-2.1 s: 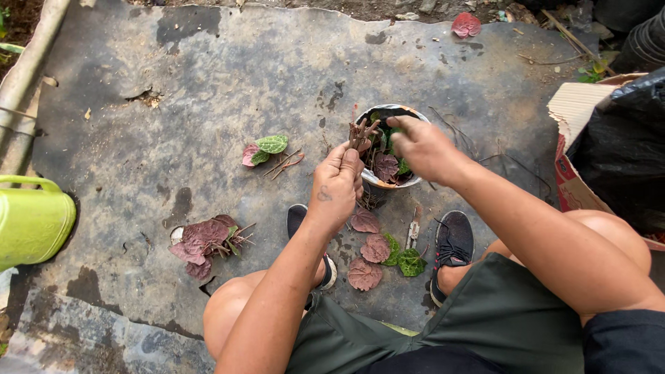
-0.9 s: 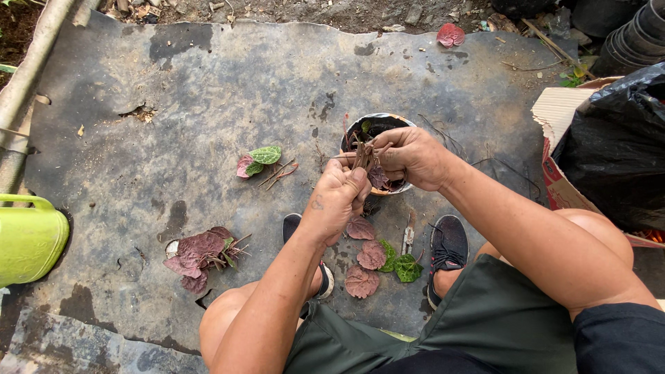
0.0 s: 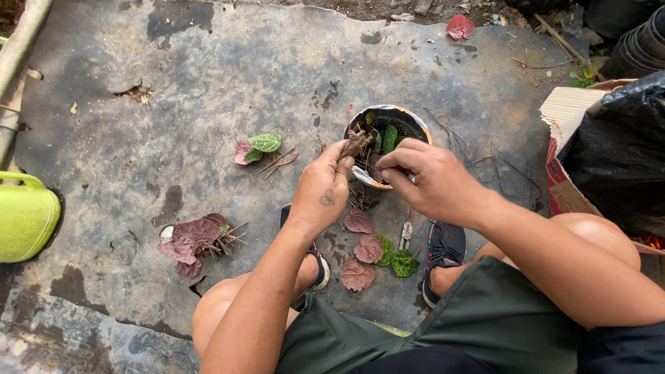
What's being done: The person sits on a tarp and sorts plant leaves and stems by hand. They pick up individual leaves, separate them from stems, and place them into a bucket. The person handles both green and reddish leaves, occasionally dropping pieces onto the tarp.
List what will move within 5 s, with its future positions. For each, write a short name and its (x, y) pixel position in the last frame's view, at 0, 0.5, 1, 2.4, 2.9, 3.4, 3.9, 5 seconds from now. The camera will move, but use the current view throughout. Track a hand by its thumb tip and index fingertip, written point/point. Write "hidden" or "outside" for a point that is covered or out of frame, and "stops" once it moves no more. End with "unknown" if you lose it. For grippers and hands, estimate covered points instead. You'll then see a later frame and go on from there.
bundle of bare brown stems: (355, 144) (400, 190) (353, 148) (354, 135) (343, 134) (355, 144) (353, 140) (355, 136)
left hand: (351, 156)/(354, 140) (391, 201)/(396, 187) (346, 158)/(341, 161) (346, 142)/(347, 139) (332, 138)/(340, 149) (354, 153)/(351, 142) (348, 148)/(344, 137) (354, 151)/(350, 142)
right hand: (384, 175)/(380, 166) (395, 165)/(391, 158) (362, 166)/(361, 171) (375, 154)/(377, 155) (366, 158)/(365, 141) (370, 163)/(360, 155) (359, 154)/(355, 148) (366, 151)/(366, 146)

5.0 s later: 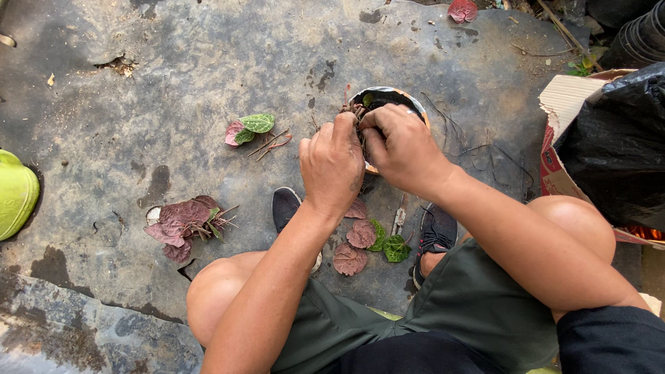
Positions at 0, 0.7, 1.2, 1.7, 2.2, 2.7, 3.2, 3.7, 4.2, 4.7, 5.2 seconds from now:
bundle of bare brown stems: (355, 114) (373, 118) (363, 125) (354, 128) (362, 140) (370, 142) (366, 141) (368, 155) (359, 127) (368, 127) (363, 123)
left hand: (354, 130)/(350, 120) (370, 135)/(365, 125) (344, 124)/(341, 128) (336, 130)/(336, 132) (349, 131)/(348, 130) (364, 135)/(360, 136) (365, 135)/(357, 127) (370, 147)/(359, 130) (354, 136)/(344, 127) (365, 137)/(352, 129) (358, 133)/(344, 125)
right hand: (367, 131)/(367, 126) (375, 126)/(374, 126) (377, 133)/(381, 128) (372, 130)/(378, 125) (372, 132)/(375, 139) (383, 123)/(388, 126) (378, 135)/(378, 118) (378, 143)/(375, 138) (386, 144)/(384, 134) (379, 130)/(378, 127) (375, 139)/(377, 131)

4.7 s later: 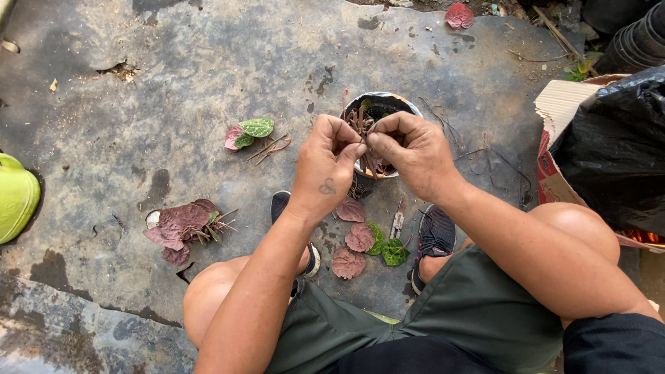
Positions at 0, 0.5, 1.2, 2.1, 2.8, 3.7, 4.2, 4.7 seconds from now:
bundle of bare brown stems: (363, 135) (358, 132) hidden (352, 130) (367, 128) (363, 135) (360, 118) (275, 167)
left hand: (360, 145)/(348, 137) (353, 141)/(340, 134) (353, 145)/(343, 115) (354, 142)/(338, 112) (362, 142)/(355, 123) (345, 124)/(342, 128) (358, 129)/(347, 122) (19, 159)/outside
right hand: (374, 138)/(373, 136) (369, 147)/(372, 140) (360, 147)/(356, 143) (363, 141)/(359, 131) (378, 140)/(376, 138) (382, 131)/(383, 131) (370, 132)/(371, 125) (388, 142)/(388, 139)

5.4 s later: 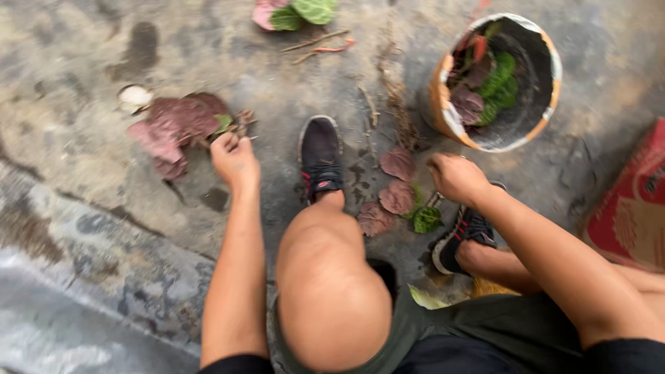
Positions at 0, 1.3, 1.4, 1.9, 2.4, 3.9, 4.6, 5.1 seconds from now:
reddish leaf: (397, 197) (391, 209) (381, 243) hidden hidden hidden hidden hidden
reddish leaf: (375, 218) (375, 218) (375, 218) (388, 224) (402, 229) (407, 208) stops
thin bare twig: hidden hidden hidden hidden hidden outside (373, 124) hidden
left hand: (243, 125)/(225, 119) (255, 146)/(249, 139) (255, 146)/(249, 141) (265, 148)/(259, 142) (343, 9)/outside (499, 16)/outside (373, 101)/(371, 92) (423, 78)/(417, 62)
right hand: (432, 171)/(431, 166) (392, 224)/(389, 206) (390, 248)/(382, 233) (407, 247)/(398, 214) (409, 233)/(397, 214) (567, 33)/(551, 36) (463, 130)/(461, 123) (468, 127)/(466, 123)

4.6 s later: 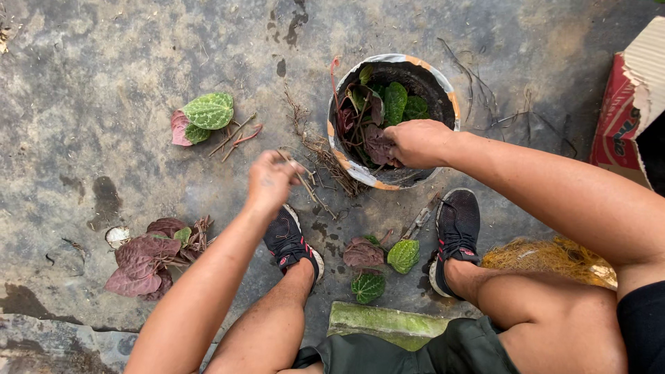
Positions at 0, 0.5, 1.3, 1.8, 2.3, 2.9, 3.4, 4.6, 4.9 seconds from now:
stem cutting with large green veined leaf: hidden hidden hidden (385, 150) (355, 74) (321, 62) (334, 69) (320, 60) (287, 35)
bare brown stem: hidden hidden hidden hidden hidden hidden hidden (406, 97) (366, 123)
left hand: (294, 163)/(291, 154) (314, 138)/(307, 123) (323, 137)/(323, 125) (354, 154)/(363, 131) (318, 125)/(320, 108) (297, 114)/(293, 95) (305, 119)/(304, 99) (301, 118)/(298, 98) (283, 101)/(276, 81)
right hand: (392, 155)/(391, 146) (400, 148)/(397, 143) (376, 160)/(369, 153) (383, 142)/(378, 135) (400, 50)/(392, 50) (383, 140)/(375, 122) (360, 131)/(360, 126) (433, 105)/(424, 105) (386, 148)/(384, 145)

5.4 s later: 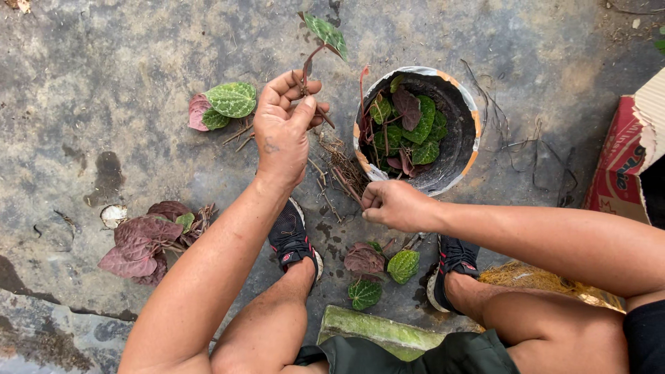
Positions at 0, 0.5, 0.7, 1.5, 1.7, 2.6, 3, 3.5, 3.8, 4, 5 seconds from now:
stem cutting with large green veined leaf: (323, 39) (367, 57) (369, 61) (317, 54) (313, 41) (318, 51) (332, 15) (350, 57) (346, 59) (349, 59) (347, 75)
bare brown stem: (349, 188) (354, 116) (350, 110) (330, 101) (321, 90) (325, 94) (356, 99) (346, 99) (344, 99) (345, 99) hidden
stem cutting with dark green leaf: hidden hidden hidden hidden hidden (416, 98) (355, 55) (331, 60) (325, 61) (327, 60) (349, 46)
left hand: (310, 98)/(301, 77) (345, 115)/(341, 91) (350, 118)/(344, 93) (340, 105)/(342, 95) (332, 96)/(337, 88) (336, 110)/(343, 104) (366, 117)/(374, 110) (356, 114)/(362, 108) (357, 115)/(358, 107) (360, 116)/(359, 104) (364, 130)/(363, 120)
right hand: (365, 217)/(366, 209) (366, 143)/(369, 138) (364, 142)/(369, 139) (353, 135)/(358, 125) (353, 130)/(356, 122) (416, 119)/(416, 116) (397, 84)/(391, 75) (369, 119)/(363, 106) (362, 123)/(360, 105) (363, 124)/(363, 106) (387, 93)/(390, 77)

